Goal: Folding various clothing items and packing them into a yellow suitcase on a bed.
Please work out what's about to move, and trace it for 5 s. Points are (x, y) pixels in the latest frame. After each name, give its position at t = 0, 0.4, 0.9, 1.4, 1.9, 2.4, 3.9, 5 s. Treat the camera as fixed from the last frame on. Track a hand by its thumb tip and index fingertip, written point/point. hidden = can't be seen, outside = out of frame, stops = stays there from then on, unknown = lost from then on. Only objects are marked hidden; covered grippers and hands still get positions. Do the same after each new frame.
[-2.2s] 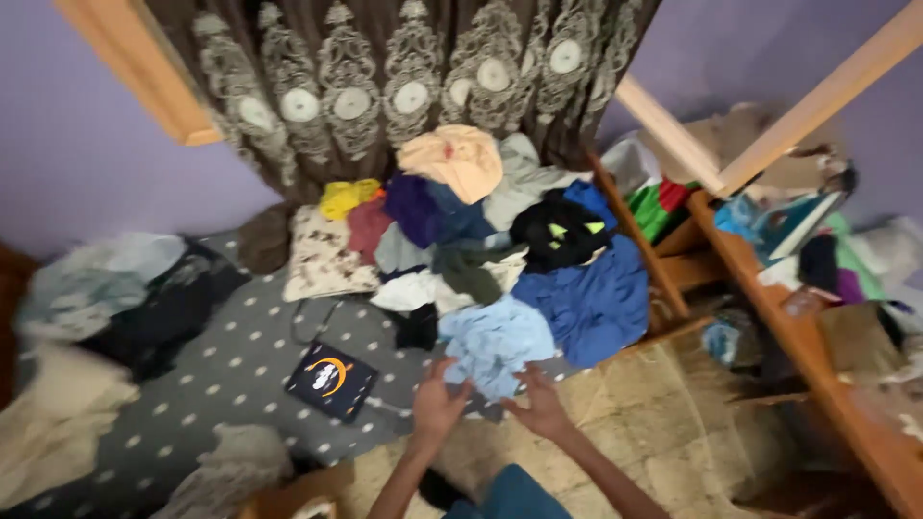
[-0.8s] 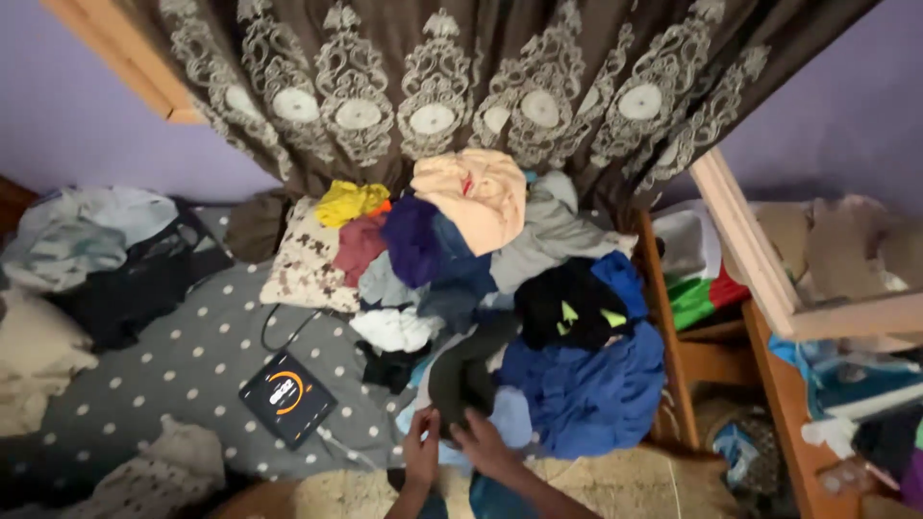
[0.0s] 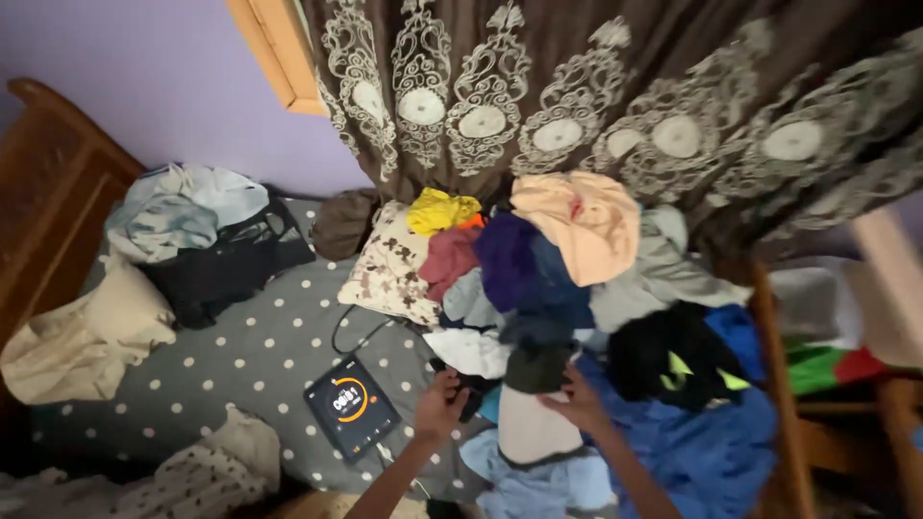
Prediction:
dark green and cream garment: (537, 401) (511, 429) (519, 436) (491, 383) (453, 409) stops
dusty red shorts: (448, 258) (448, 258) (476, 272) (280, 428) outside outside outside outside
left hand: (466, 394)/(453, 375) (461, 319)/(445, 302) (469, 294)/(463, 295) (161, 499)/(177, 482) outside outside outside unknown
right hand: (549, 396)/(556, 363) (494, 407)/(532, 372) (502, 405)/(529, 375) (433, 456)/(473, 401) outside outside outside outside

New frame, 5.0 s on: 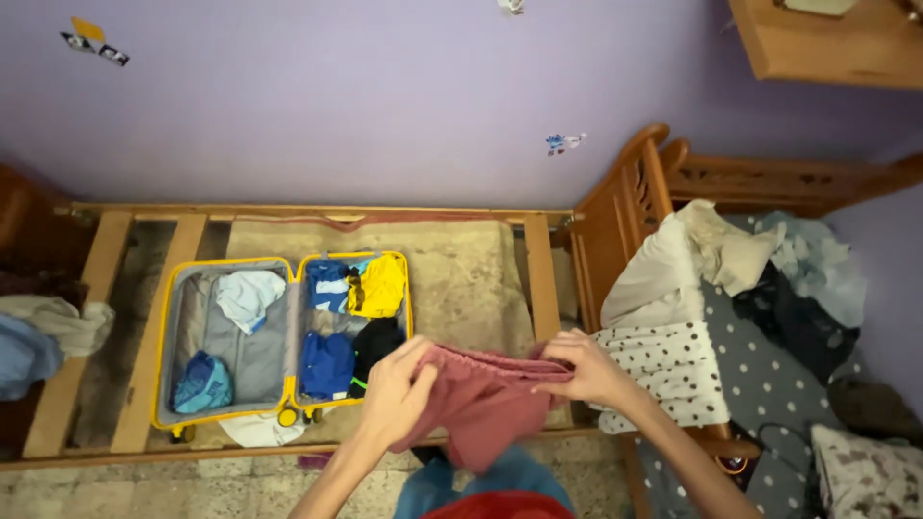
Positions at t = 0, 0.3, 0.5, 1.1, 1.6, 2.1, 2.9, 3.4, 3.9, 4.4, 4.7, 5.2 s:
dusty red shorts: (483, 399) (481, 380) (484, 366) (529, 423) (490, 360) (468, 285) (466, 307) (468, 311) (463, 285) (457, 298) (461, 312) (470, 325)
left hand: (441, 361)/(436, 355) (398, 342)/(415, 334) (394, 348)/(406, 350) (448, 467)/(450, 453) (425, 326)/(425, 318) (477, 335)/(472, 328) (472, 375)/(461, 379) (470, 379)/(456, 384) (451, 290)/(443, 291) (441, 329)/(412, 304) (440, 351)/(419, 341) (441, 384)/(432, 387)
right hand: (537, 391)/(549, 365) (527, 380)/(536, 354) (538, 404)/(552, 370) (601, 461)/(595, 441) (524, 308)/(520, 298) (532, 337)/(531, 341) (506, 362)/(509, 368) (523, 377)/(522, 381) (516, 295)/(517, 301) (445, 350)/(445, 362) (480, 380)/(480, 381) (492, 380)/(491, 385)

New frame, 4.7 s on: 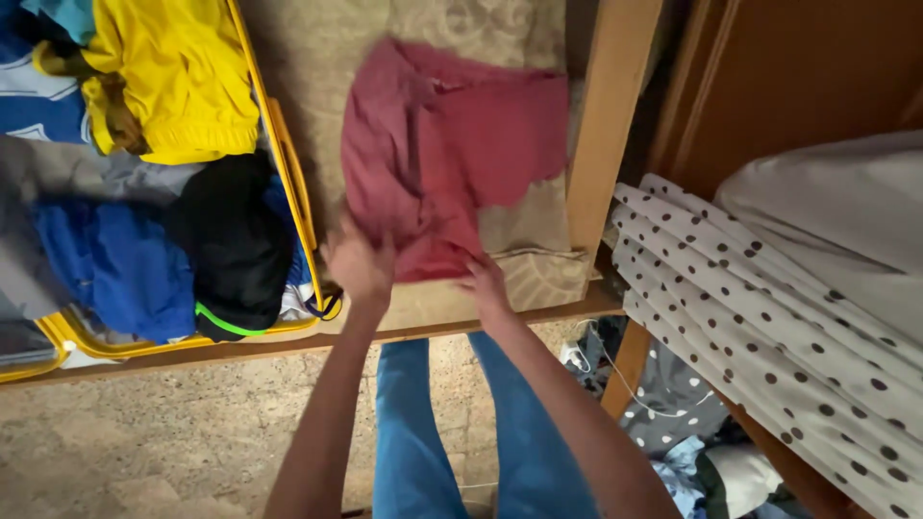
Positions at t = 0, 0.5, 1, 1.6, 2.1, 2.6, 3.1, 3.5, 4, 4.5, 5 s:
dusty red shorts: (440, 151) (463, 219) (433, 184) (418, 194) (394, 218) (350, 224) (374, 223) (383, 234) (375, 258) (369, 226) (355, 250)
left hand: (389, 229)/(340, 205) (394, 318)/(377, 299) (423, 249)/(390, 217) (417, 259)/(392, 218) (393, 269)/(364, 224) (380, 294)/(340, 258) (373, 269)/(367, 217) (377, 286)/(370, 243) (377, 279)/(363, 257) (386, 239)/(362, 206) (383, 256)/(363, 224)
right hand: (467, 258)/(465, 247) (495, 295)/(489, 282) (543, 119)/(555, 100) (504, 166)/(516, 135) (475, 211)/(506, 181) (407, 231)/(427, 196) (419, 226)/(438, 209) (428, 271)/(467, 213) (461, 281)/(453, 250) (412, 186)/(442, 181) (399, 248)/(412, 216)

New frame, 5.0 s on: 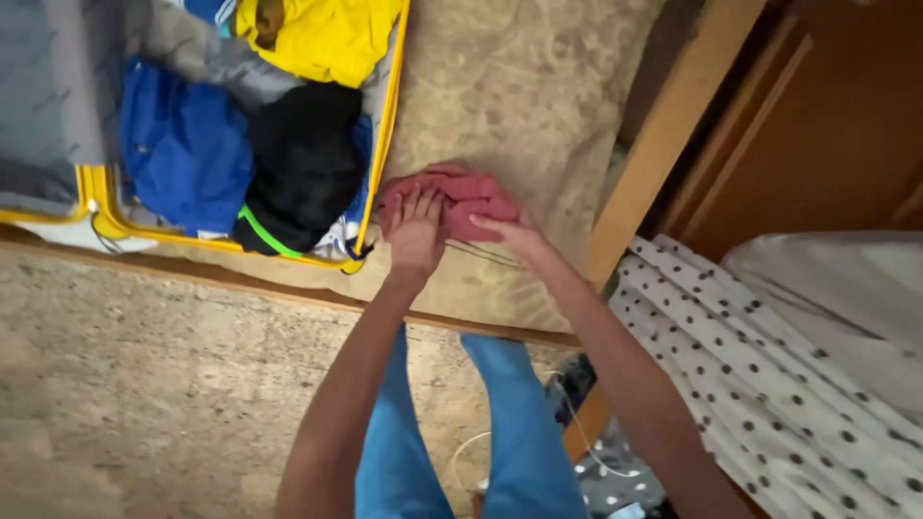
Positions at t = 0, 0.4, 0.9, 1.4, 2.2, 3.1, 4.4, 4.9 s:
dusty red shorts: (450, 203) (366, 310) outside outside outside hidden hidden hidden
left hand: (446, 228)/(437, 195) (389, 313)/(331, 284) outside outside outside (522, 513)/(545, 484) outside outside
right hand: (473, 218)/(482, 198) (450, 274)/(437, 263) outside outside outside outside outside outside

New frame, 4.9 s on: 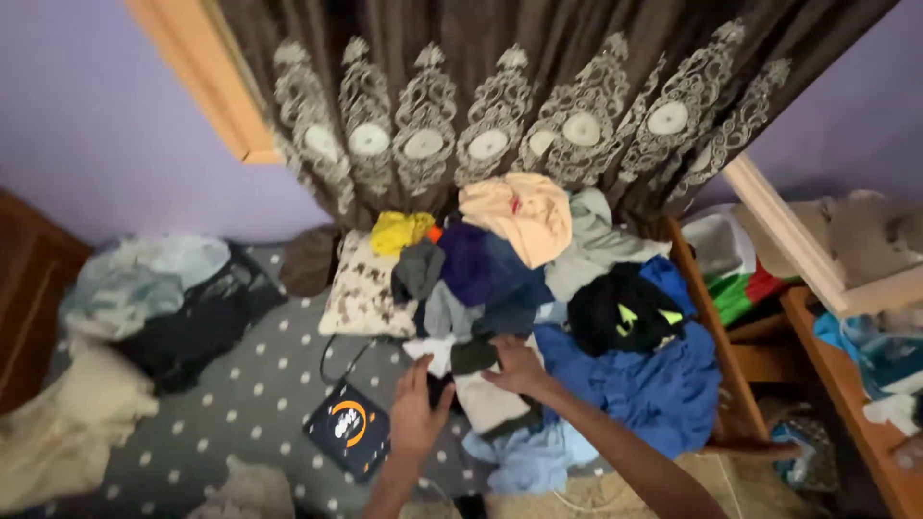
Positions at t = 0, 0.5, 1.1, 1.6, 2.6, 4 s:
purple jersey with white trim: (466, 261) (494, 265) (476, 341) outside outside outside
left hand: (453, 384)/(429, 353) (494, 383)/(472, 360) (491, 452)/(424, 418) outside unknown
right hand: (485, 374)/(491, 341) (494, 297)/(517, 285) (497, 401)/(502, 371) outside outside unknown

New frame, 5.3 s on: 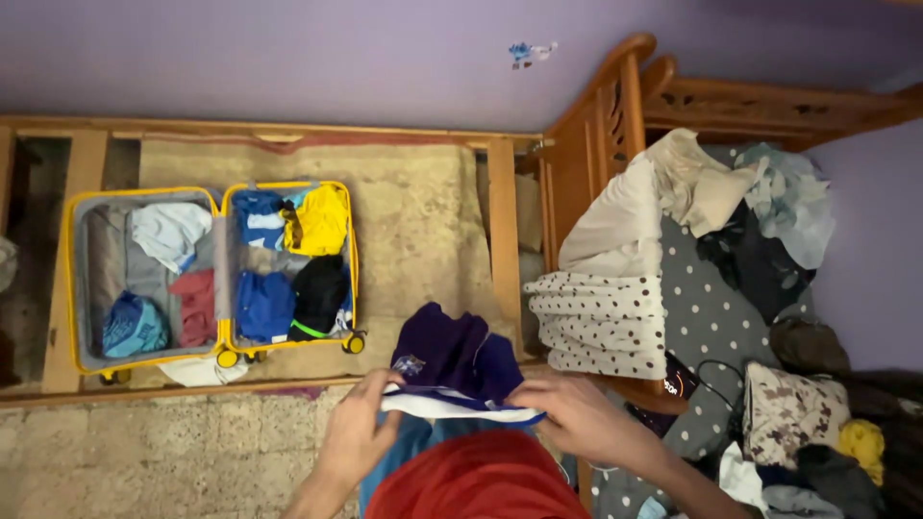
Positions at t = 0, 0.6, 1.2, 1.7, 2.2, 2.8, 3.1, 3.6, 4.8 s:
purple jersey with white trim: (454, 368) (412, 360) (353, 339) (382, 324) (420, 179) (411, 264) (407, 291) stops
left hand: (397, 410)/(397, 382) (400, 405)/(404, 384) (344, 382)/(336, 365) (340, 346)/(344, 318) (375, 187)/(369, 168) (386, 356)/(387, 347) (389, 364)/(386, 352) (378, 310)/(363, 298) (404, 338)/(400, 330)
right hand: (541, 420)/(509, 408) (467, 416)/(462, 344) (396, 374)/(389, 337) (437, 330)/(421, 323) (467, 177)/(464, 164) (448, 350)/(438, 327) (450, 317)/(463, 300) (444, 306)/(450, 296) (429, 331)/(431, 327)

